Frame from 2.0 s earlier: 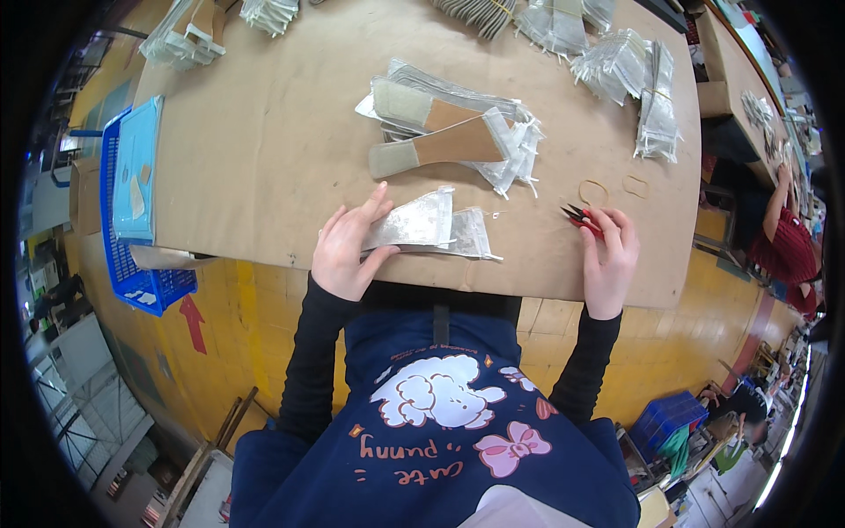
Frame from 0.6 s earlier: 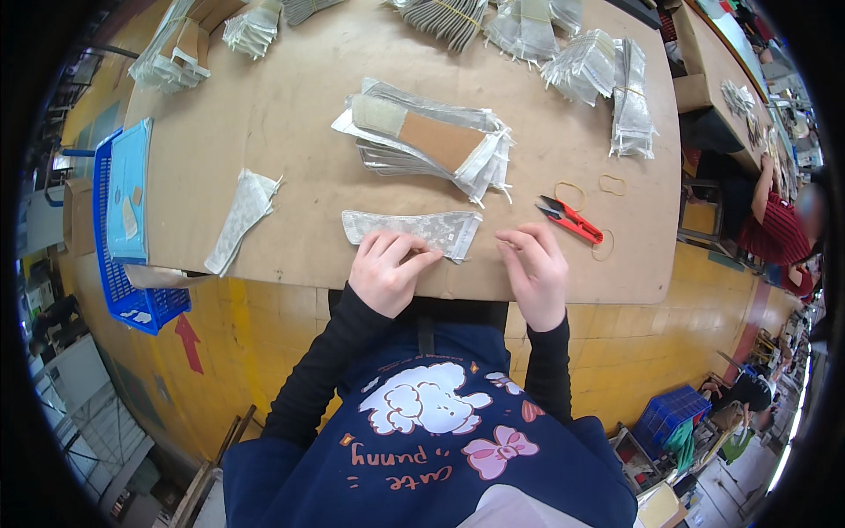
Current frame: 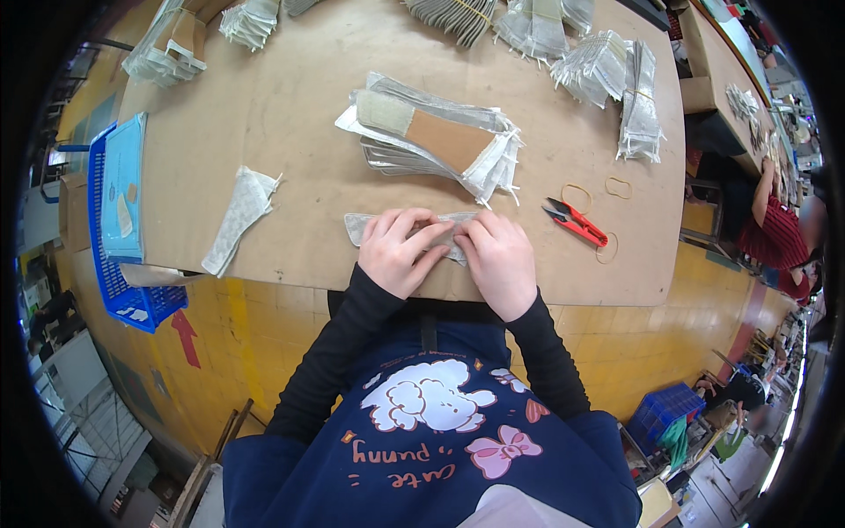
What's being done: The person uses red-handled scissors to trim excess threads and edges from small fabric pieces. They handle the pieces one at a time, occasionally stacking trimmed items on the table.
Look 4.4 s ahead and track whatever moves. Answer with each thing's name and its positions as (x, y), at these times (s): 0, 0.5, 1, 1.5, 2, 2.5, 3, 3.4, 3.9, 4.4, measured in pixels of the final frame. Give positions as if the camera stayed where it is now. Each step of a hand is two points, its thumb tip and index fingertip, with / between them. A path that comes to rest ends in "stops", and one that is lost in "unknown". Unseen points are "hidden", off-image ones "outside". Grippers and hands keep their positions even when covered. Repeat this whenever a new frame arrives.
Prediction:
tapered fabric piece, brown face and grey back: (415, 232) (415, 232) (416, 233) (416, 232) (415, 231) (418, 239) (430, 260) (430, 269) (440, 266) (438, 272)
right hand: (462, 239)/(467, 235) (462, 244)/(468, 235) (463, 246)/(469, 238) (481, 239)/(486, 232) (475, 226)/(482, 218) (489, 237)/(498, 226) (473, 271)/(474, 258) (473, 279)/(476, 267) (479, 282)/(481, 268) (477, 277)/(482, 262)

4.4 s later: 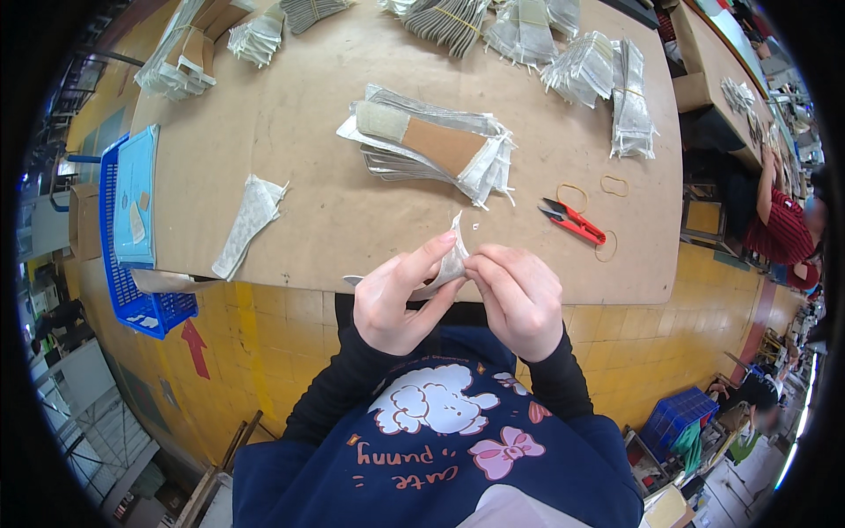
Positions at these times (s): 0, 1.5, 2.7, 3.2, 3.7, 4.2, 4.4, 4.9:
red-handled thread snips: (573, 220) (573, 220) (573, 220) (573, 220) (573, 220) (572, 225) (577, 228) (520, 284)
tapered fabric piece, brown face and grey back: (436, 271) (432, 274) (432, 267) (437, 266) (436, 274) (438, 278) (445, 279) (456, 272)
left hand: (455, 279)/(447, 232) (450, 266)/(447, 232) (446, 266)/(439, 217) (446, 274)/(426, 213) (451, 277)/(451, 234) (448, 298)/(451, 263) (452, 306)/(455, 273) (457, 303)/(466, 266)
right hand: (474, 274)/(477, 258) (480, 259)/(479, 252) (473, 258)/(473, 251) (480, 262)/(482, 257) (478, 265)/(479, 261) (548, 223)/(558, 202) (558, 225)/(568, 207) (473, 304)/(486, 281)

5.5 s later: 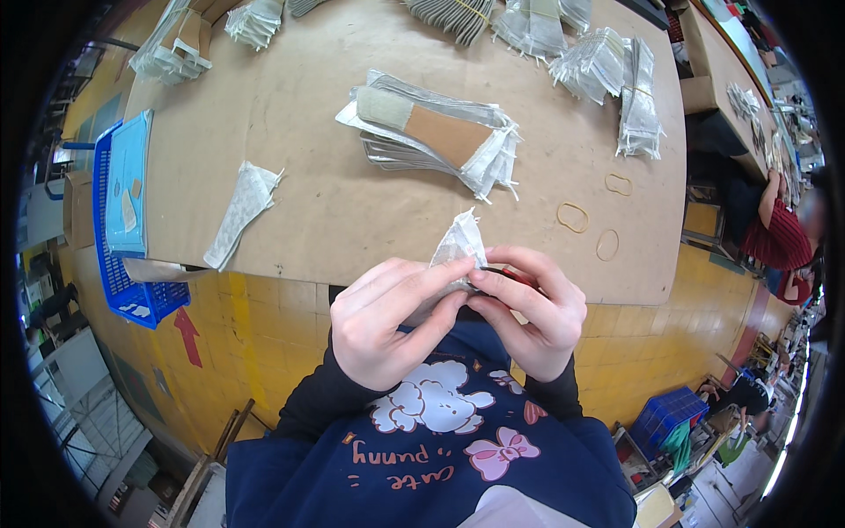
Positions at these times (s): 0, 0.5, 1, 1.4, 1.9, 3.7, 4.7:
red-handled thread snips: (511, 277) (514, 278) (509, 284) (513, 280) (510, 288) (502, 292) (592, 239)
tapered fabric piece, brown face and grey back: (452, 267) (449, 264) (450, 265) (448, 266) (447, 266) (449, 271) (240, 203)
left hand: (448, 296)/(462, 258) (454, 292)/(463, 252) (451, 293)/(464, 252) (451, 289)/(468, 251) (448, 292)/(461, 252) (449, 295)/(460, 257) (298, 192)/(284, 149)
right hand: (467, 297)/(472, 271) (471, 294)/(476, 271) (468, 299)/(473, 268) (469, 294)/(472, 268) (470, 298)/(478, 275) (471, 293)/(475, 275) (575, 209)/(573, 202)

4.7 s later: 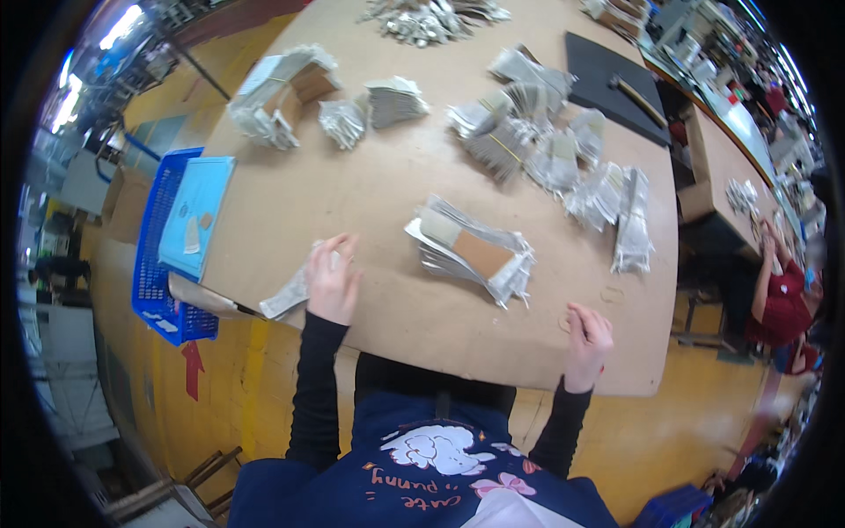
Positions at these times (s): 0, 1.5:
left hand: (358, 275)/(355, 238) (462, 300)/(472, 280)
right hand: (573, 314)/(572, 309) (495, 360)/(497, 354)

